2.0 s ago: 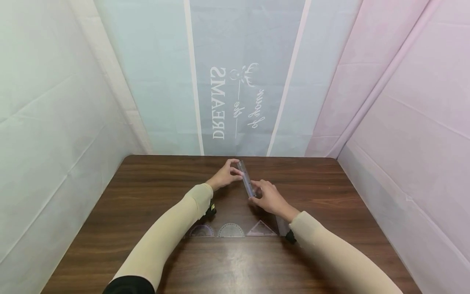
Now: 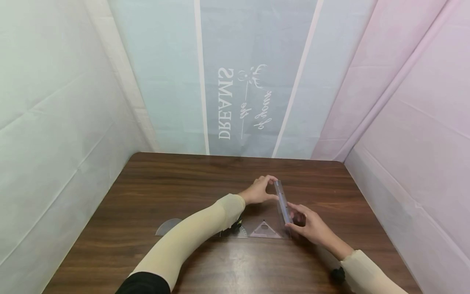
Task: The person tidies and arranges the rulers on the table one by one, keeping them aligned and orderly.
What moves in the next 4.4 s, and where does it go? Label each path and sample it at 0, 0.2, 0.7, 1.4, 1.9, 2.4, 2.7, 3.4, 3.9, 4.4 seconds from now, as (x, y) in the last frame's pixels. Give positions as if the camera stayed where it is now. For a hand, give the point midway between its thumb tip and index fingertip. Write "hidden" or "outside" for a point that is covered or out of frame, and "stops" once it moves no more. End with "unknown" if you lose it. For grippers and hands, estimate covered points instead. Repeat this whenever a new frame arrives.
translucent straight ruler: (283, 202) (286, 205) (291, 211) (292, 213) (293, 212) (292, 214) (293, 214) (292, 215) (292, 215) hidden
left hand: (283, 190) (286, 193) (291, 199) (292, 201) stops
right hand: (291, 217) (294, 219) (299, 225) (300, 227) stops

